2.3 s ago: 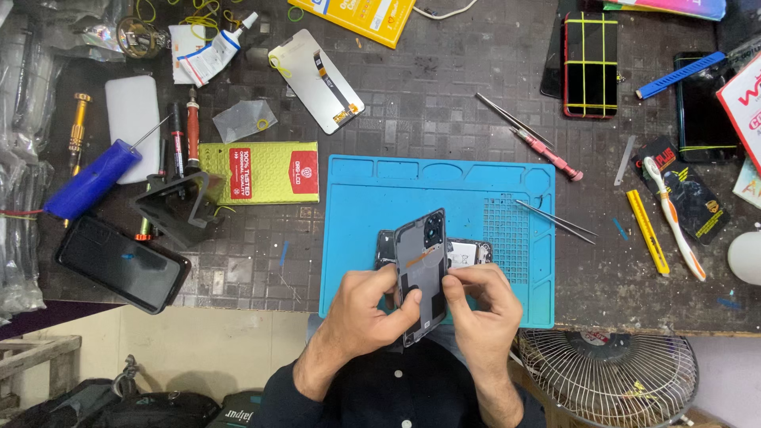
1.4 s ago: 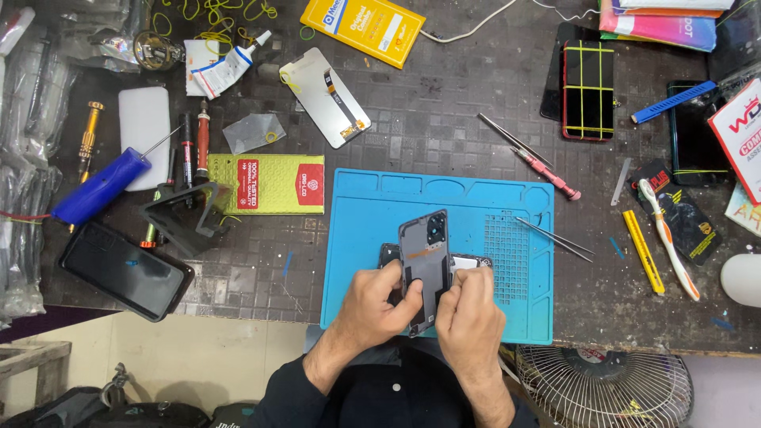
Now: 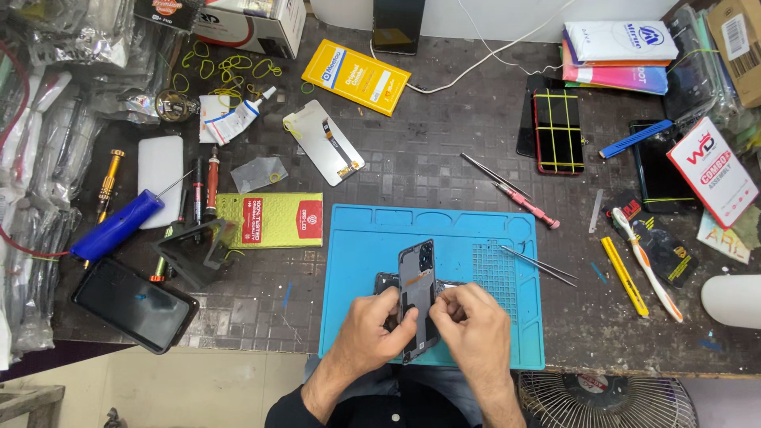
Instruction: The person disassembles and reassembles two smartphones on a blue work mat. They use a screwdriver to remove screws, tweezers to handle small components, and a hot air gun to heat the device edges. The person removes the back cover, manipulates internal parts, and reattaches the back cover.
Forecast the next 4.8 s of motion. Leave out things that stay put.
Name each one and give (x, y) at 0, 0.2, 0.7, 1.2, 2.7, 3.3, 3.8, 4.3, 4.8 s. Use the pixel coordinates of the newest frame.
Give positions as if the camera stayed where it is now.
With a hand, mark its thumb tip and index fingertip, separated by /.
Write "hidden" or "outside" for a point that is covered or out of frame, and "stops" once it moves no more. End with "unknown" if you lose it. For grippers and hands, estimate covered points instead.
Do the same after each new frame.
grey phone back cover: (417, 297) (417, 296) (407, 286) (415, 287) (400, 309) (417, 305) (488, 279) (480, 275) (476, 274)
left hand: (416, 313)/(392, 319) (413, 312)/(394, 317) (402, 297)/(408, 287) (401, 297)/(399, 309) (384, 287)/(385, 281) (394, 287)/(391, 283) (190, 236)/(181, 231) (60, 211)/outside (87, 209)/(61, 203)
right hand: (437, 302)/(444, 298) (438, 301)/(446, 302) (478, 324)/(469, 336) (437, 322)/(446, 307) (415, 356)/(424, 343) (437, 348)/(449, 335) (511, 314)/(521, 302) (500, 305)/(511, 293) (496, 305)/(506, 293)

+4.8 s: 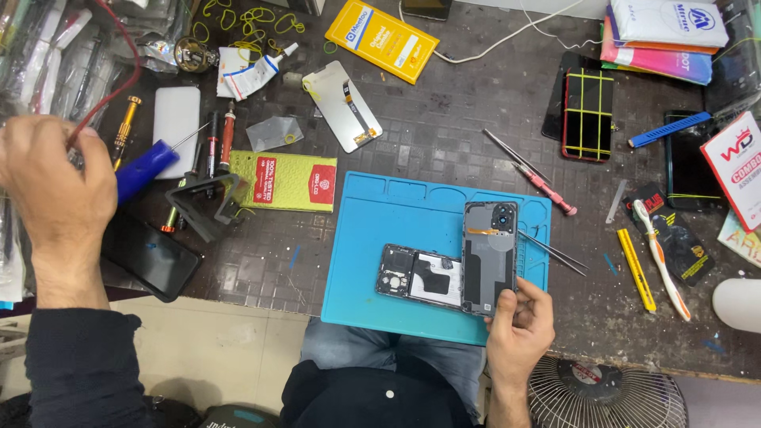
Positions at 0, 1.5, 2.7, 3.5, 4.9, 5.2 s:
grey phone back cover: (489, 259) (504, 257) stops
blue rotary tool with red cable: (143, 169) (56, 156) (467, 388) (488, 387) (486, 374) (479, 385)
black plastic stand: (207, 206) (207, 206) (207, 206) (174, 219) (138, 188) (138, 188)
left hand: (108, 158)/(83, 149) (96, 152)/(77, 133) (333, 345)/(314, 280) (137, 215)/(128, 207) (119, 258)/(90, 246) (472, 405)/(462, 334)
right hand: (505, 292)/(517, 282) (511, 299)/(536, 271) (462, 396)/(462, 365) (487, 385)/(482, 360) (480, 367)/(477, 344) (469, 381)/(464, 354)

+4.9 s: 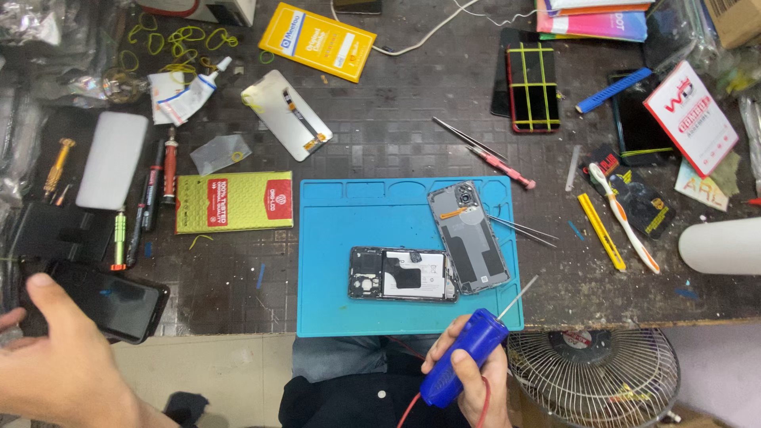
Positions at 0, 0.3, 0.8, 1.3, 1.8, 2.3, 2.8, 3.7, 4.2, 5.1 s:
blue rotary tool with red cable: (464, 357) (459, 368) (443, 369) (403, 367) (379, 351) (359, 343) (358, 336) (380, 362) stops
yellow utility knife: (602, 232) (602, 232) (602, 232) (602, 232) (626, 249) (416, 402) (427, 358) (426, 278) (428, 277) (429, 270)
left hand: (63, 311)/(27, 305) (447, 390)/(430, 322) (468, 381)/(469, 342) (427, 366)/(429, 338) (400, 344)/(400, 318) (378, 327)/(380, 302) (377, 321)/(381, 296) (382, 327)/(406, 300) (382, 335)/(410, 314) (385, 330)/(411, 317)
right hand: (457, 350)/(453, 329) (448, 366)/(443, 341) (430, 403)/(459, 343) (610, 262)/(650, 254) (687, 276)/(680, 271) (411, 376)/(395, 376) (441, 366)/(419, 368) (432, 286)/(413, 271) (426, 284)/(416, 276) (429, 272)/(422, 268)

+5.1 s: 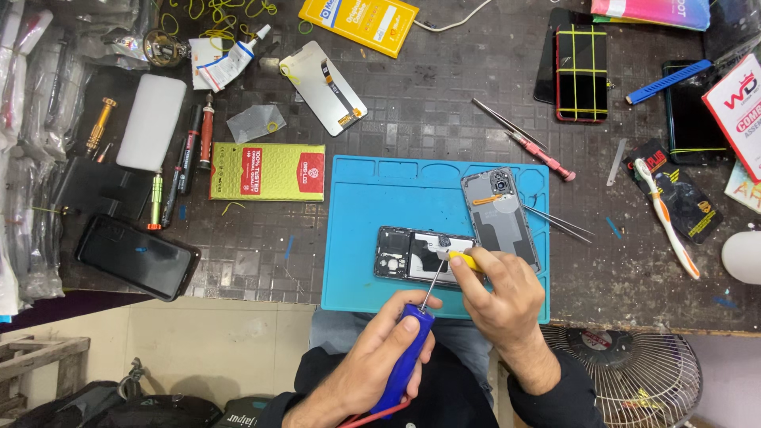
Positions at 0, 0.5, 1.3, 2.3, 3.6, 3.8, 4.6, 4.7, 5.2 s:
blue rotary tool with red cable: (404, 352) (404, 355) (405, 360) (372, 368) (418, 366) (398, 378) (388, 389) (382, 373) hidden
yellow utility knife: (466, 260) (469, 255) (627, 221) stops
left hand: (412, 316)/(438, 305) (414, 321)/(437, 313) (420, 333)/(441, 321) (397, 364)/(407, 352) (436, 398)/(443, 355) (415, 398)/(419, 355) (361, 390)/(404, 360) (374, 355)/(399, 352) (393, 234)/(412, 236)
right hand: (460, 261)/(456, 257) (471, 254)/(458, 239) (497, 264)/(503, 231) (610, 215)/(607, 210) (499, 344)/(511, 334) (581, 285)/(594, 276) (387, 412)/(382, 389) (395, 417)/(393, 395) (463, 395)/(464, 391)

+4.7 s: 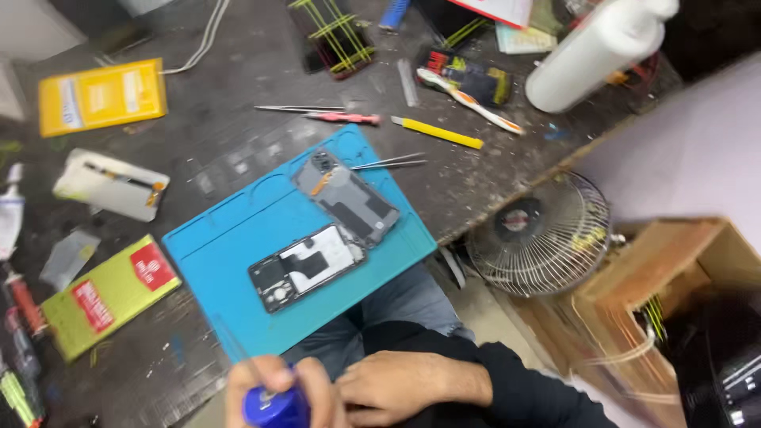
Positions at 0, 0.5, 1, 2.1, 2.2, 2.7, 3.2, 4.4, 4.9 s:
blue rotary tool with red cable: (276, 408) hidden hidden (302, 377) (303, 379) (283, 393) (242, 402) outside outside
left hand: (260, 396)/(284, 378) (254, 271)/(275, 262) (240, 269)/(263, 256) (291, 364)/(306, 327) (289, 380)/(313, 335) (326, 400)/(304, 352) (273, 385)/(249, 347) outside outside
right hand: (348, 426)/(341, 408) (405, 364)/(406, 359) (408, 360)/(422, 362) (344, 354)/(349, 370) (327, 345)/(332, 356) (368, 369)/(386, 376) (403, 373)/(416, 362) (644, 208)/(634, 225) (561, 217)/(564, 210)

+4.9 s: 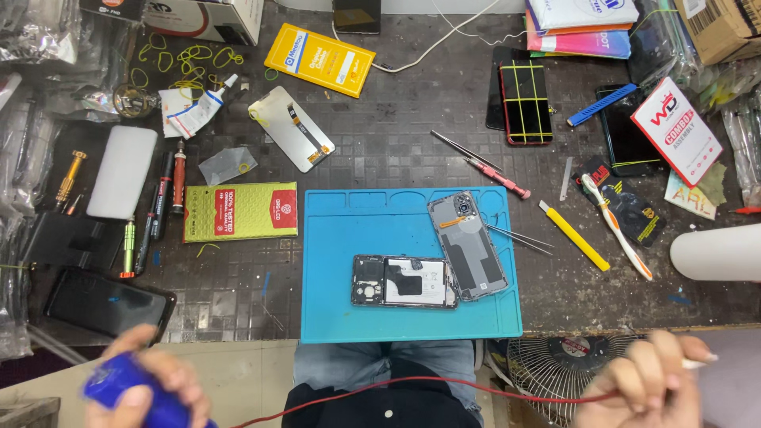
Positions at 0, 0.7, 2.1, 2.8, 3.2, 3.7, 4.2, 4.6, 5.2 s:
grey phone back cover: (468, 245) (468, 245) (468, 243) (496, 246) (485, 253) (372, 283) (387, 270) stops
opened phone with exposed battery: (404, 282) (404, 282) (404, 282) (403, 278) (330, 229) (316, 237) stops
blue rotary tool with red cable: (137, 392) (304, 363) (189, 149) (207, 184) stops
curved metal tweezers: (518, 238) (518, 238) (518, 238) (518, 238) (518, 238) (518, 238) (518, 238) (501, 234) (501, 295)
left hand: (139, 384)/(145, 329) (329, 385)/(331, 342) (224, 174)/(206, 156) (404, 304)/(391, 252) (348, 247)/(308, 216) (370, 267)/(377, 268) (393, 267)/(389, 254) (398, 266)/(384, 260) (398, 268)/(382, 264)
right hand: (682, 365)/(691, 360) (485, 328)/(493, 303) (510, 263)/(514, 252) (542, 273)/(545, 266) (531, 285)/(531, 263) (409, 315)/(409, 284) (510, 259)/(521, 230) (516, 255)/(521, 249) (500, 294)/(484, 270)

